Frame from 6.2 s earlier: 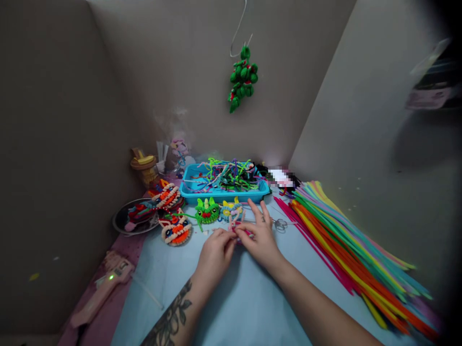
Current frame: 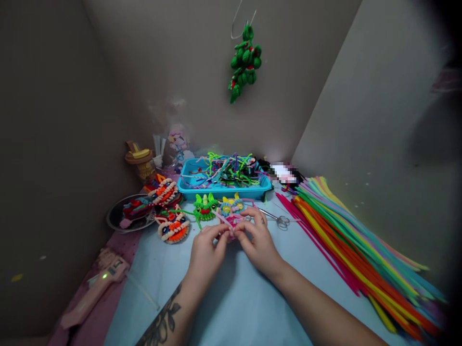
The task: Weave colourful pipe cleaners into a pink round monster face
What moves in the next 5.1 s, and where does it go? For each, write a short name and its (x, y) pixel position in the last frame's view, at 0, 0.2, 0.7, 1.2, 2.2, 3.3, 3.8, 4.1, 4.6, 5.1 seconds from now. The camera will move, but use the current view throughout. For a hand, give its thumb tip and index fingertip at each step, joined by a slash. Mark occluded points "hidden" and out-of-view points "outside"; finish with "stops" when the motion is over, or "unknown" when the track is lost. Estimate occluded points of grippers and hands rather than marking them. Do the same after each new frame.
left hand: (226, 233)/(231, 228) (226, 236)/(235, 226) (231, 237)/(231, 235) (229, 235)/(224, 238) (227, 232)/(216, 237) (232, 239)/(234, 237) (234, 239)/(238, 238) (233, 236)/(232, 238) (234, 235)/(231, 235) (229, 237)/(226, 240)

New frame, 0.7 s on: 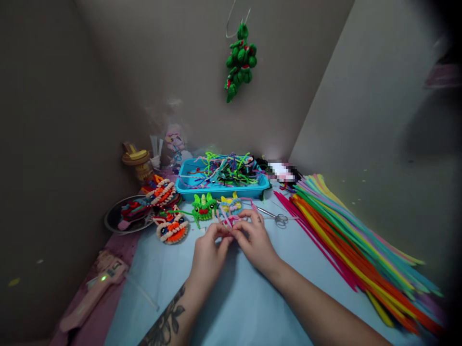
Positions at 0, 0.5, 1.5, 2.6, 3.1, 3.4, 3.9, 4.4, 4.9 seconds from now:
pink woven pipe cleaner face: (229, 226) (226, 228) (228, 231) (231, 234) (229, 230) (232, 228) (231, 232) stops
left hand: (230, 237)/(229, 235) (228, 234)/(223, 238) (226, 232)/(215, 236) (230, 238)/(233, 237) (232, 238)/(236, 238) (231, 236)/(231, 237) (232, 234)/(230, 235) (227, 236)/(225, 239) (223, 233)/(221, 233)
right hand: (236, 229)/(233, 232) (237, 229)/(230, 231) (231, 234)/(233, 237) (236, 232)/(231, 235) (235, 227)/(231, 226) (237, 229)/(235, 231) (238, 229)/(236, 233) (241, 228)/(242, 231) (241, 229)/(244, 234)

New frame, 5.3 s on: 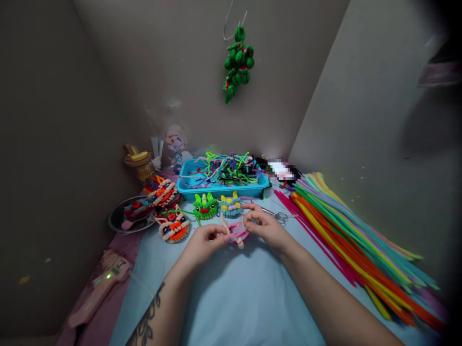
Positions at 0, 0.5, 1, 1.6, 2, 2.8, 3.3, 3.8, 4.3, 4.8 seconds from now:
pink woven pipe cleaner face: (238, 233) (230, 227) (231, 228) (230, 226) stops
left hand: (232, 237)/(231, 238) (225, 229)/(225, 236) (228, 233)/(230, 238) (228, 232)/(231, 237) (225, 233)/(229, 234) (226, 231)/(226, 224) (228, 234)/(226, 225) (227, 233)/(224, 229) stops
right hand: (243, 224)/(246, 227) (239, 227)/(236, 226) (240, 230)/(238, 234) (234, 231)/(232, 232) (234, 231)/(231, 234) (239, 223)/(237, 227) (236, 229)/(232, 232) (238, 228)/(230, 232) (238, 227)/(235, 228) (239, 230)/(236, 231)

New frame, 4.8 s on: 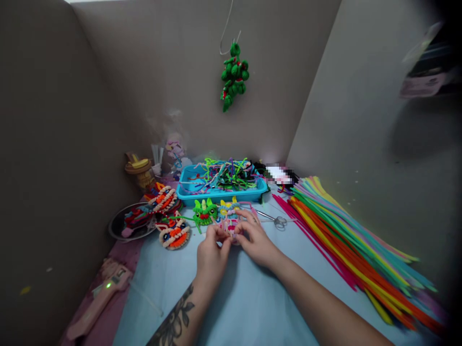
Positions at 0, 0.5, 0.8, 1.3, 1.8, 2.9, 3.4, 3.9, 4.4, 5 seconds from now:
pink woven pipe cleaner face: (230, 229) (230, 227) (229, 229) (229, 228) (229, 227) (229, 230) (236, 245) (233, 240) stops
left hand: (229, 237)/(223, 237) (226, 236)/(220, 237) (226, 234)/(221, 233) (230, 236)/(225, 238) (228, 237)/(223, 234) (216, 235)/(218, 228) (226, 239)/(231, 243) (230, 243)/(231, 245) (228, 245)/(230, 247) (226, 238)/(228, 243)
right hand: (239, 236)/(236, 237) (237, 237)/(231, 241) (237, 234)/(232, 234) (236, 238)/(228, 239) (235, 238)/(226, 238) (235, 233)/(235, 237) (241, 232)/(240, 237) (235, 237)/(233, 235) (234, 239)/(236, 243) (237, 236)/(235, 233)

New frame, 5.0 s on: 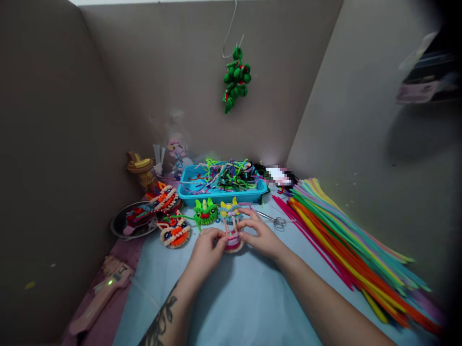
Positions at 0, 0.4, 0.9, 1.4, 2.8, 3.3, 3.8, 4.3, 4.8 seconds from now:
left hand: (227, 237)/(228, 242) (230, 239)/(231, 245) (229, 239)/(231, 245) (227, 237)/(229, 245) (233, 241)/(231, 250) (232, 238)/(229, 244) (228, 237)/(228, 227) (228, 236)/(230, 230) (228, 237)/(231, 233)
right hand: (237, 235)/(235, 233) (239, 232)/(241, 237) (239, 233)/(239, 236) (239, 232)/(236, 230) (236, 243)/(235, 244) (251, 217)/(248, 216) (342, 213)/(342, 213) (332, 217)/(334, 224) (336, 215)/(331, 214)

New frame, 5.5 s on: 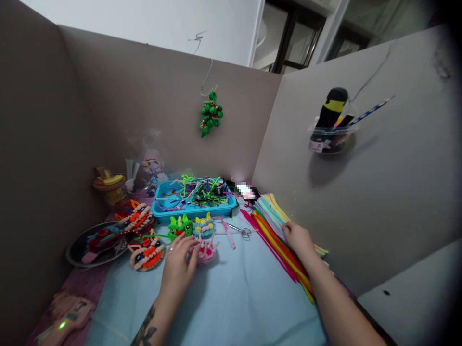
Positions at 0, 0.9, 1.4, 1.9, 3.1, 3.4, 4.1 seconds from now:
pink woven pipe cleaner face: (205, 251) (204, 254) (204, 254) (204, 254) (209, 254) (214, 258) (215, 251)
mint green pipe cleaner: (292, 231) (352, 207) (223, 243) (228, 238) (238, 243) (238, 248) (241, 253)
left hand: (197, 248)/(199, 245) (178, 238)/(177, 235) unknown
right hand: (284, 227)/(282, 230) (336, 217)/(331, 217) (237, 241)/(233, 246) (233, 236)/(228, 237) (229, 243)/(225, 245) (225, 249)/(221, 250) (223, 251)/(222, 256)

